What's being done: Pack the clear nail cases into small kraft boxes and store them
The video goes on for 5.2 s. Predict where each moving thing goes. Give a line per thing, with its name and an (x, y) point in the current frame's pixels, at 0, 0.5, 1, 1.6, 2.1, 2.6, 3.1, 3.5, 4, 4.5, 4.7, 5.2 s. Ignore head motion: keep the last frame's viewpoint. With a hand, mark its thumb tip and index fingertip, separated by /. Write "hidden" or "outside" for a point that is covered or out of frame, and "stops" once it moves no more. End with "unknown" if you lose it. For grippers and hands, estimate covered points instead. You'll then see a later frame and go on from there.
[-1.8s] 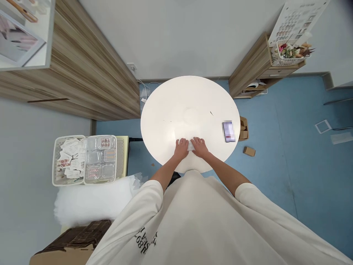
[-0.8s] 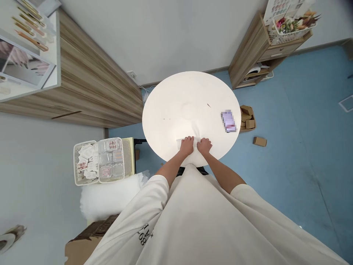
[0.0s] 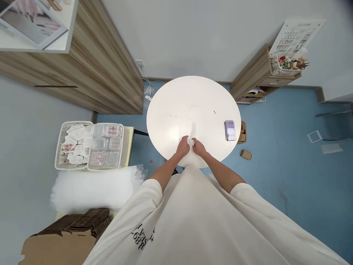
bubble-wrapped nail case: (191, 141) (186, 143) (187, 139) (191, 137) (191, 137) (191, 138) (191, 137) (191, 137) (190, 138) (175, 133) (166, 130) (163, 128)
left hand: (186, 145)/(188, 136) (183, 144)/(179, 143) (187, 145)/(185, 142) (190, 145)/(191, 142) (187, 148)/(192, 143) (188, 149)/(192, 142) (189, 143)/(189, 143) (188, 146)/(188, 138) (187, 149)/(187, 139) (171, 144)/(171, 135) (162, 142)/(162, 132) (160, 142)/(159, 132)
right hand: (194, 146)/(193, 139) (192, 146)/(190, 138) (192, 146)/(190, 138) (195, 148)/(193, 138) (198, 150)/(192, 142) (197, 150)/(192, 142) (192, 144)/(192, 144) (193, 138)/(194, 133) (193, 140)/(195, 138) (178, 135)/(180, 133) (169, 131)/(171, 129) (166, 130)/(170, 127)

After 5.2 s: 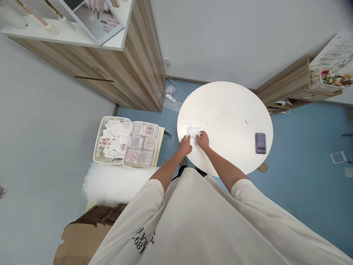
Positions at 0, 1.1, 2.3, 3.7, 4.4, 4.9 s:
small kraft cardboard box: hidden outside outside outside (238, 192) (234, 155)
left hand: (190, 146)/(190, 135) (194, 195)/(190, 184) (111, 264)/(117, 254) (142, 256)/(137, 239) (226, 189)/(226, 178) (224, 164)/(224, 157)
right hand: (198, 135)/(200, 132) (205, 181)/(203, 178) (121, 249)/(116, 246) (152, 232)/(139, 227) (236, 184)/(229, 174) (234, 163)/(229, 156)

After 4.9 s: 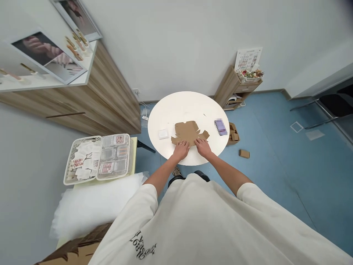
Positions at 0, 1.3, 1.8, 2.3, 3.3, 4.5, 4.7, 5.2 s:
small kraft cardboard box: (188, 134) (191, 128) (190, 126) (190, 126) (191, 128) stops
left hand: (189, 147)/(189, 143) (190, 147)/(190, 143) (191, 144)/(192, 141) (192, 144)/(192, 138) (191, 143)/(192, 140) (182, 146)/(179, 135) (184, 146)/(183, 138) (186, 145)/(186, 134)
right hand: (199, 145)/(194, 141) (199, 145)/(197, 142) (197, 135)/(197, 135) (198, 125)/(196, 125) (195, 141)/(192, 133) (194, 144)/(192, 134) stops

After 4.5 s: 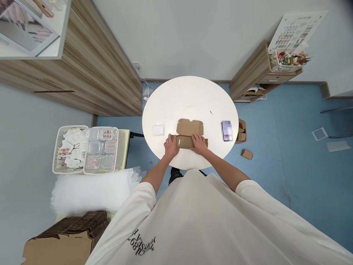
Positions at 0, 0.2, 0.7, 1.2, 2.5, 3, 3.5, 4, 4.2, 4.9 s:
left hand: (177, 148)/(175, 136) (179, 149)/(179, 140) (182, 149)/(183, 136) (183, 153)/(183, 144) (182, 155)/(184, 143) (181, 157)/(186, 144) (180, 151)/(186, 137) stops
right hand: (190, 148)/(191, 135) (190, 149)/(191, 136) (190, 150)/(191, 137) (189, 153)/(190, 139) (189, 154)/(189, 141) (190, 155)/(189, 142) (192, 148)/(191, 143) (193, 151)/(191, 145) (203, 148)/(205, 140) (202, 147)/(199, 138)

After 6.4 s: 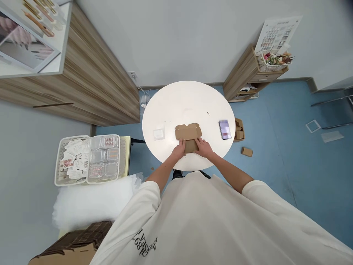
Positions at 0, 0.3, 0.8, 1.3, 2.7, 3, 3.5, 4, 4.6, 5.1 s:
bubble-wrapped nail case: (159, 134) (159, 134) (158, 134) (159, 134) (186, 140) (186, 140) (186, 140) (186, 140) (186, 140) hidden
small kraft cardboard box: (189, 138) (189, 138) (188, 138) (188, 138) (188, 137) (185, 132) (185, 132) (184, 132) (184, 137) (183, 141)
left hand: (185, 155)/(186, 140) (186, 155)/(185, 141) (157, 134)/(152, 132) (160, 135)/(156, 135) (178, 138)/(177, 137) (177, 133)/(175, 131) (175, 130)/(175, 128) (171, 125)/(174, 130) (168, 126)/(174, 133) (175, 145)/(175, 141)
right hand: (194, 151)/(195, 140) (194, 152)/(194, 140) (194, 152)/(194, 140) (195, 152)/(194, 139) (193, 151)/(192, 136) (191, 146)/(190, 132) (196, 130)/(196, 128) (197, 127)/(195, 128) (200, 127)/(193, 130) (192, 144)/(191, 139)

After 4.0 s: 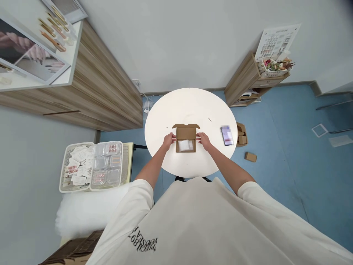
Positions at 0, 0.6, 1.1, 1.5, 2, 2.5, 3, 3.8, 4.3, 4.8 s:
small kraft cardboard box: (186, 139) (186, 144) (185, 148) (186, 148) (187, 145) stops
left hand: (172, 132)/(175, 137) (169, 134)/(176, 139) (177, 152)/(176, 147) (178, 157)/(179, 152) (181, 154)/(177, 143) (178, 145)/(178, 140) (178, 145)/(179, 140) (178, 145)/(180, 140) (179, 153)/(178, 140) (178, 155)/(178, 146)
right hand: (199, 134)/(197, 134) (201, 134)/(194, 136) (194, 151)/(193, 146) (196, 157)/(194, 149) (195, 151)/(196, 143) (199, 145)/(196, 139) (199, 144)/(196, 138) (199, 143)/(195, 138) (193, 151)/(195, 139) (193, 151)/(194, 144)

